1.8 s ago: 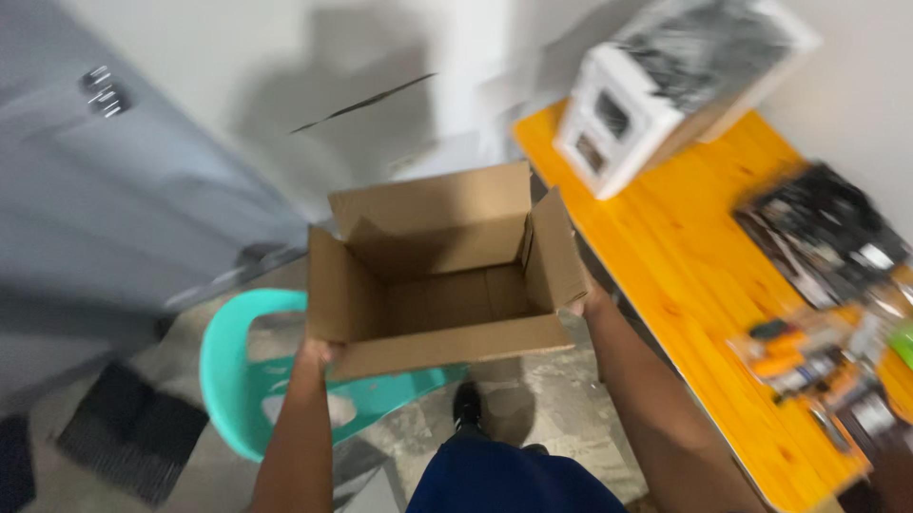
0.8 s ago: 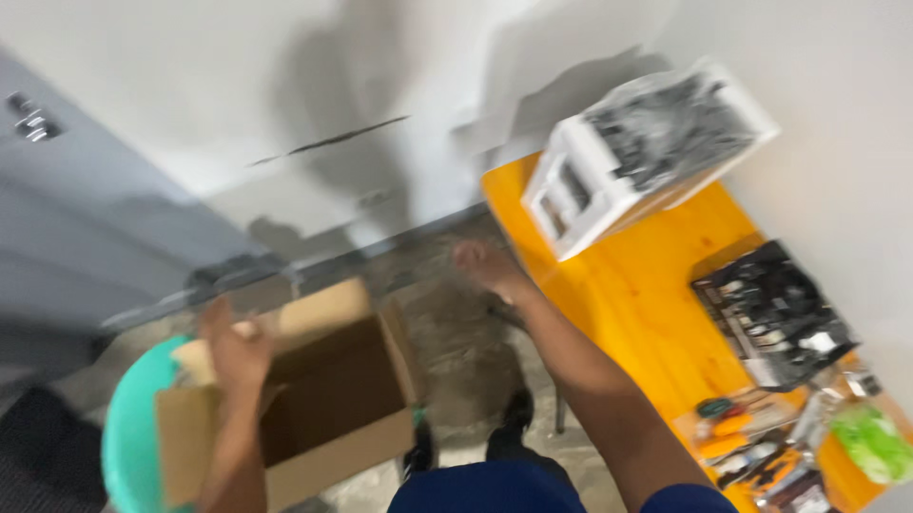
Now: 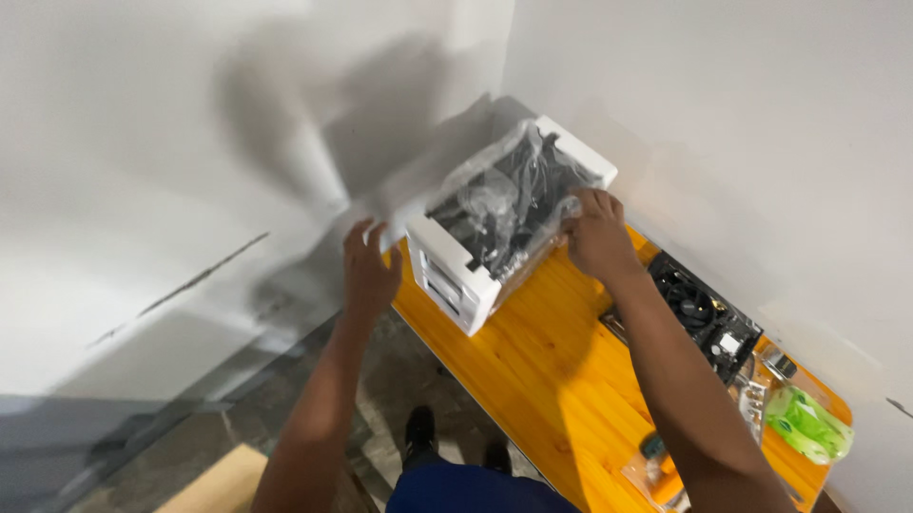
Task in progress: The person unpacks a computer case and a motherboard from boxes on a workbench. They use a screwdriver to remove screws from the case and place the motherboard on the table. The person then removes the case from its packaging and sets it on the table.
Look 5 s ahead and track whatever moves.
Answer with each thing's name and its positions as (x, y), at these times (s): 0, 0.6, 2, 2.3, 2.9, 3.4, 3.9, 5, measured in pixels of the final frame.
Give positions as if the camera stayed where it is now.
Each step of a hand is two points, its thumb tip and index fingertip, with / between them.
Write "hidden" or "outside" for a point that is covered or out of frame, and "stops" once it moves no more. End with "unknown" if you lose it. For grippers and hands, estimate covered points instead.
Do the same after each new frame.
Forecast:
white foam end cap: (449, 278) (449, 278) (451, 272) (453, 273) (454, 273) (454, 277) (465, 278) (455, 299)
left hand: (396, 245)/(385, 221) (401, 259)/(400, 242) (466, 271)/(462, 244) (484, 289)/(473, 249) (463, 291)/(472, 247) (456, 282)/(473, 249) (514, 316)/(430, 260) (428, 279)/(411, 244)
right hand: (574, 232)/(557, 228) (562, 265)/(559, 258) (525, 248)/(516, 241) (508, 251)/(519, 248) (502, 242)/(510, 241) (506, 238)/(515, 239) (513, 233)/(521, 234) (534, 234)/(540, 234)

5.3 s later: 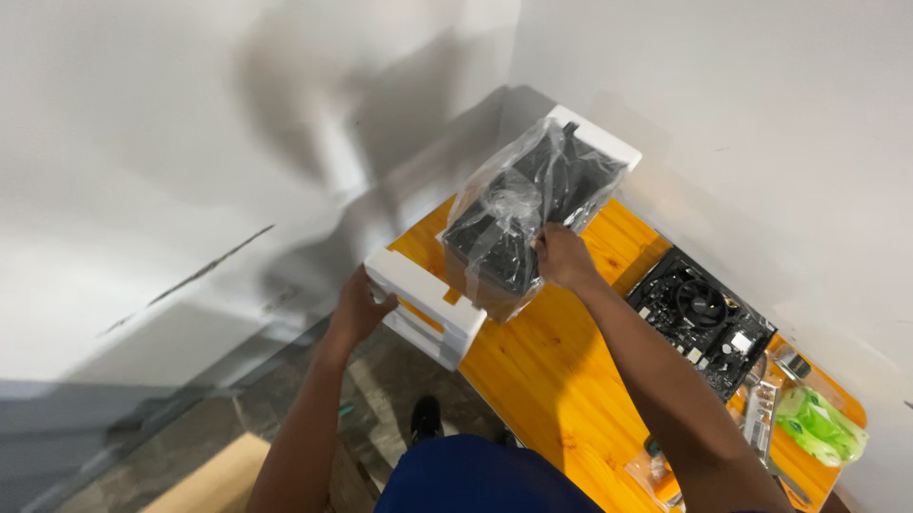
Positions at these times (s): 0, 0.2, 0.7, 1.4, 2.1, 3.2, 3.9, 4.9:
white foam end cap: (424, 309) (393, 319) outside outside outside outside stops
white foam end cap: (596, 143) (596, 143) (596, 143) (596, 143) (596, 143) (596, 143) (590, 127) (625, 137)
clear plastic bag: (525, 204) (520, 202) (524, 172) (529, 186) (529, 186) (529, 186) (498, 213) (474, 222)
black computer case: (531, 214) (526, 210) (538, 180) (534, 193) (534, 193) (534, 193) (498, 218) (477, 225)
left hand: (395, 296)/(381, 265) (364, 319)/(342, 287) outside outside outside (425, 260)/(422, 230) (558, 251)/(548, 239) (520, 254)/(507, 254)
right hand: (535, 241)/(542, 241) (535, 239)/(541, 236) (502, 215)/(519, 193) outside outside (433, 239)/(432, 228) (582, 184)/(595, 152) (610, 143)/(631, 139)

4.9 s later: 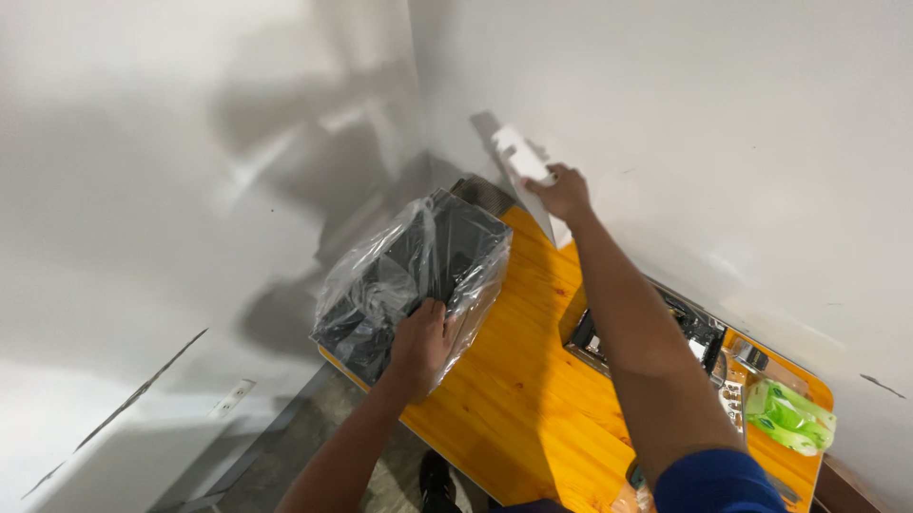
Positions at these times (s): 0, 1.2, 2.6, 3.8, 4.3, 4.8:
white foam end cap: (531, 182) outside outside hidden hidden hidden
clear plastic bag: (411, 285) (372, 341) (372, 341) (496, 254) (582, 293) (517, 285)
black computer case: (417, 285) (366, 366) (366, 366) (503, 261) (581, 309) (515, 307)
left hand: (454, 317)/(442, 319) outside outside unknown
right hand: (522, 185)/(543, 175) outside outside (495, 250)/(518, 237) (586, 295)/(593, 296) (624, 294)/(623, 301)

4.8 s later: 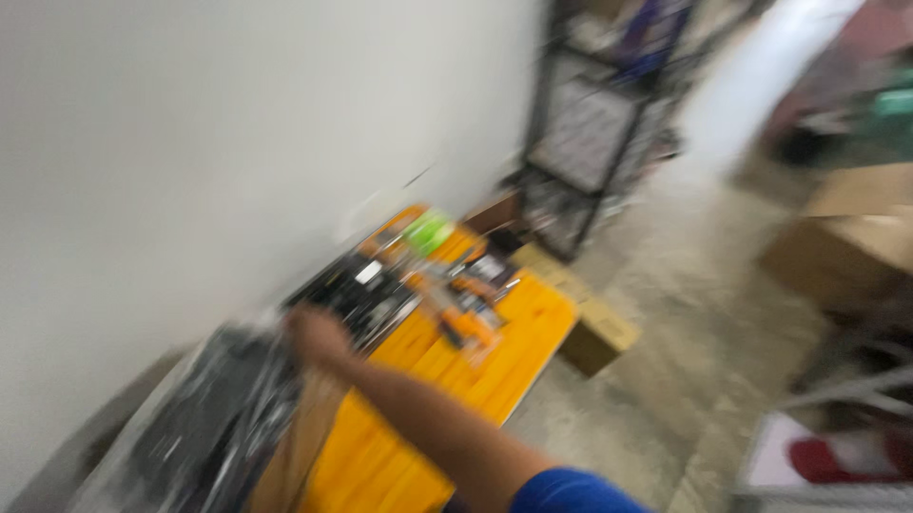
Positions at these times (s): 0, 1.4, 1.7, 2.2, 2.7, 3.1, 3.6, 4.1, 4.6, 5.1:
clear plastic bag: (207, 427) (171, 503) outside outside outside outside outside outside outside outside
black computer case: (228, 435) (172, 470) (183, 464) (173, 464) (169, 458) (182, 460) (183, 459) (181, 499) outside (141, 486)
right hand: (268, 317)/(278, 319) (182, 425)/(172, 402) (167, 438)/(166, 435) (187, 499)/(214, 495) (206, 487)/(225, 475) outside/(218, 482) outside/(213, 496) outside/(159, 504) (131, 424)/(176, 436) (218, 372)/(196, 390)

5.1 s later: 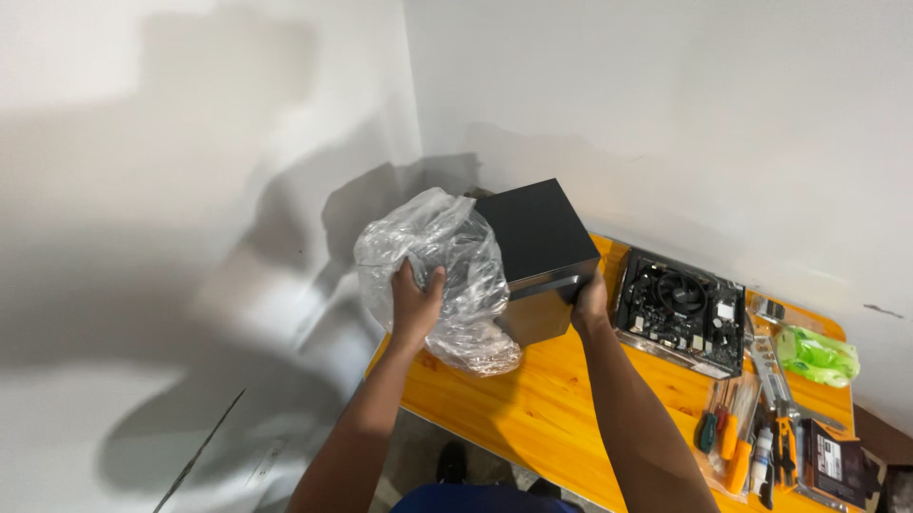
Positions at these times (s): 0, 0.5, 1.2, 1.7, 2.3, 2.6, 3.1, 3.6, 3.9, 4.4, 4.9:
clear plastic bag: (435, 278) (445, 299) (416, 471) (461, 487) (491, 416) (457, 456) outside outside outside outside outside
black computer case: (525, 256) (543, 260) (522, 270) (526, 275) (545, 272) (558, 276) (521, 287) (486, 462) stops
left hand: (442, 272)/(413, 254) (424, 306)/(406, 298) outside outside (455, 366)/(429, 355) (422, 476)/(419, 474) outside outside outside outside outside
right hand: (595, 254)/(573, 246) (609, 253)/(583, 245) (529, 389)/(537, 364) (459, 311)/(432, 274) (438, 276)/(431, 247) (449, 267)/(444, 251) (454, 243)/(452, 229) outside outside outside outside

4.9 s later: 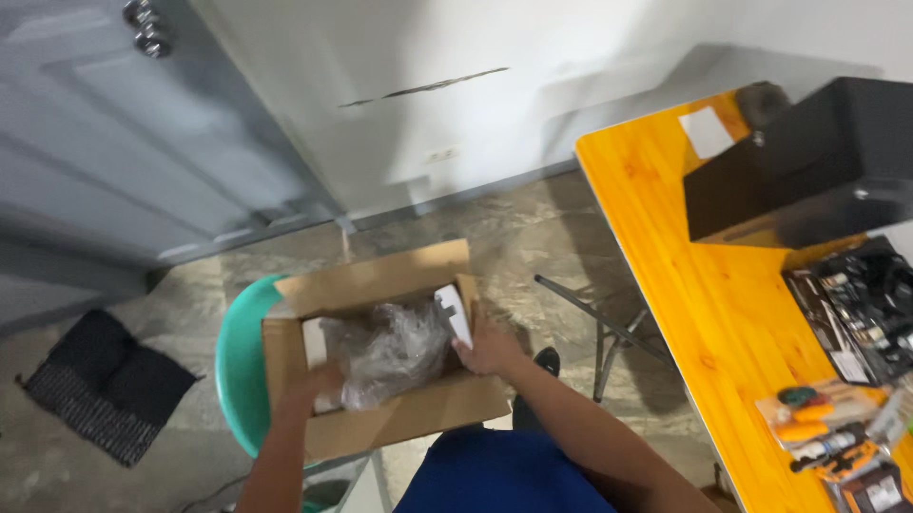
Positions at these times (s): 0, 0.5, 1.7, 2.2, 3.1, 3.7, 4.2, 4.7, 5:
brown cardboard box: (382, 353) (388, 357) (416, 327) (427, 349) (525, 242) (520, 230) (559, 224) hidden hidden
black computer case: (806, 168) (806, 168) (806, 168) (806, 168) (806, 168) (806, 168) (806, 168) (806, 168) outside
left hand: (354, 364)/(350, 344) (330, 372)/(301, 363) (332, 271)/(309, 265) (365, 348)/(363, 358) (483, 219)/(459, 206) (492, 232)/(463, 225) (562, 238)/(548, 227) (656, 200)/(648, 178) (807, 151)/(750, 122)
right hand: (456, 340)/(481, 300) (440, 354)/(466, 311) (474, 339)/(496, 306) (470, 301)/(478, 267) (578, 243)/(595, 236) (565, 214)/(576, 203) (552, 278)/(552, 269) outside outside

